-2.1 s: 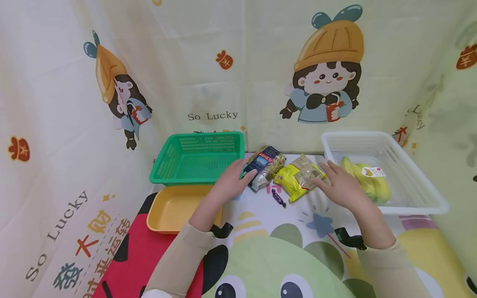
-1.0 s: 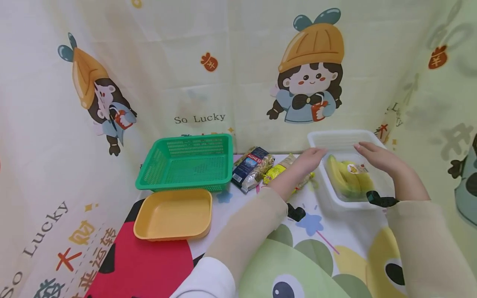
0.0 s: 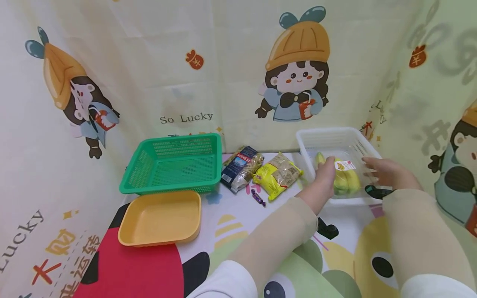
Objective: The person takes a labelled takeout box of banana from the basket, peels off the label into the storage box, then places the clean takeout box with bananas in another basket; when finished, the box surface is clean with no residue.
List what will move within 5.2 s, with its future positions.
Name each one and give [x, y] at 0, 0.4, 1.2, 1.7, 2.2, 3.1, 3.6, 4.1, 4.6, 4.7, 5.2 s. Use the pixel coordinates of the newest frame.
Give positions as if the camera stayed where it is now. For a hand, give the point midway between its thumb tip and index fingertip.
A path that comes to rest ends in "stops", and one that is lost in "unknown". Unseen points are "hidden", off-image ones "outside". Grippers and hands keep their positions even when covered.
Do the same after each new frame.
clear plastic box of bananas: [342, 175] [342, 174] [342, 157] [326, 150] [305, 154] [265, 171] [256, 182] [259, 194] [259, 199] [258, 199] [257, 193]
white banana label sticker: [345, 166] [345, 165] [347, 147] [331, 139] [309, 143] [268, 159] [258, 171] [260, 182] [261, 187] [261, 187] [261, 182]
left hand: [328, 161] [330, 166] [332, 155] [309, 148] [284, 152] [245, 169] [234, 176] [233, 182] [232, 181] [228, 179] [214, 177]
right hand: [366, 159] [365, 162] [369, 138] [352, 135] [333, 138] [296, 160] [292, 154] [280, 156] [278, 161] [280, 161] [292, 166]

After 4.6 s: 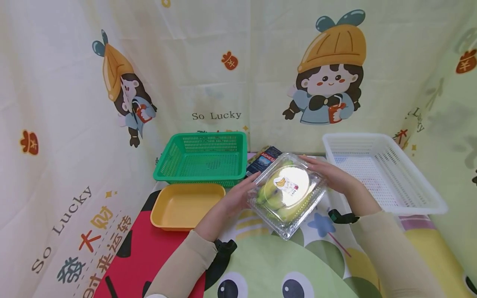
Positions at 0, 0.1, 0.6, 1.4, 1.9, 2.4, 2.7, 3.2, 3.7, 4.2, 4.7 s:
clear plastic box of bananas: [287, 194] [287, 194] [286, 187] [280, 192] [280, 205] [278, 214] stops
white banana label sticker: [286, 185] [287, 185] [287, 180] [278, 185] [277, 198] [275, 206] stops
left hand: [257, 178] [254, 175] [240, 172] [245, 180] [244, 186] [246, 192] stops
right hand: [305, 162] [307, 162] [319, 168] [316, 177] [309, 185] [304, 192] stops

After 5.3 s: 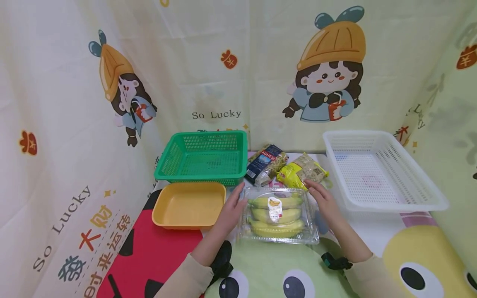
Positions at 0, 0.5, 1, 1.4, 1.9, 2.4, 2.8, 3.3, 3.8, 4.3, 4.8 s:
white banana label sticker: [275, 208] [275, 208] [275, 208] [275, 208] [274, 209] [274, 209] [274, 207] [274, 205] [274, 204] [274, 202] [275, 189]
orange plastic tray: [189, 205] [189, 205] [189, 205] [190, 205] [196, 206] [203, 206] stops
left hand: [244, 191] [193, 179] [150, 181] [160, 185] [169, 187] [176, 187] stops
right hand: [309, 185] [308, 181] [292, 196] [285, 213] [281, 216] [280, 218] [279, 216] [279, 209] [278, 206] [279, 205] [275, 194]

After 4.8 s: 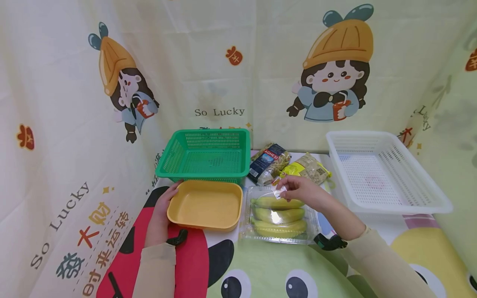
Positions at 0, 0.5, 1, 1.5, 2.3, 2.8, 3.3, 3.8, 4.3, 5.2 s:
white banana label sticker: [279, 190] [277, 188] [276, 192] [269, 185] [224, 183] [200, 194] [189, 199] stops
right hand: [279, 194] [280, 193] [276, 192] [268, 186] [222, 183] [198, 194] [187, 199] stops

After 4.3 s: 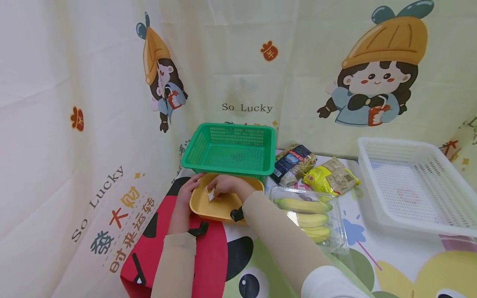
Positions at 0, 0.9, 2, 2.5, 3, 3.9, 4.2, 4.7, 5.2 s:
orange plastic tray: [225, 199] [225, 200] [225, 200] [227, 200] [239, 200] stops
left hand: [200, 177] [200, 177] [200, 177] [197, 177] [196, 175] [276, 188] [279, 189] [279, 191] [276, 191]
right hand: [210, 195] [212, 193] [217, 196] [221, 190] [280, 183] [339, 195] [338, 201] stops

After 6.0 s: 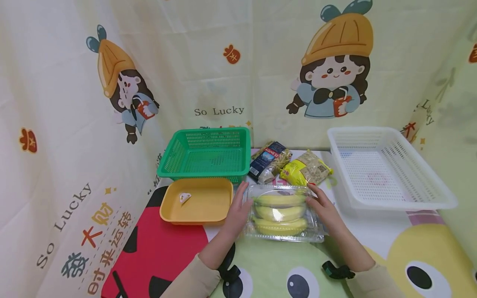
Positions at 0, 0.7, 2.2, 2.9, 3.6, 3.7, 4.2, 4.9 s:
clear plastic box of bananas: [281, 213] [281, 213] [267, 181] [245, 161] [227, 149] [224, 149] [214, 148] [211, 153]
left hand: [248, 191] [248, 193] [231, 162] [207, 148] [195, 135] [193, 134] [181, 135] [182, 138]
right hand: [309, 191] [309, 192] [300, 159] [281, 144] [260, 134] [256, 134] [240, 132] [237, 134]

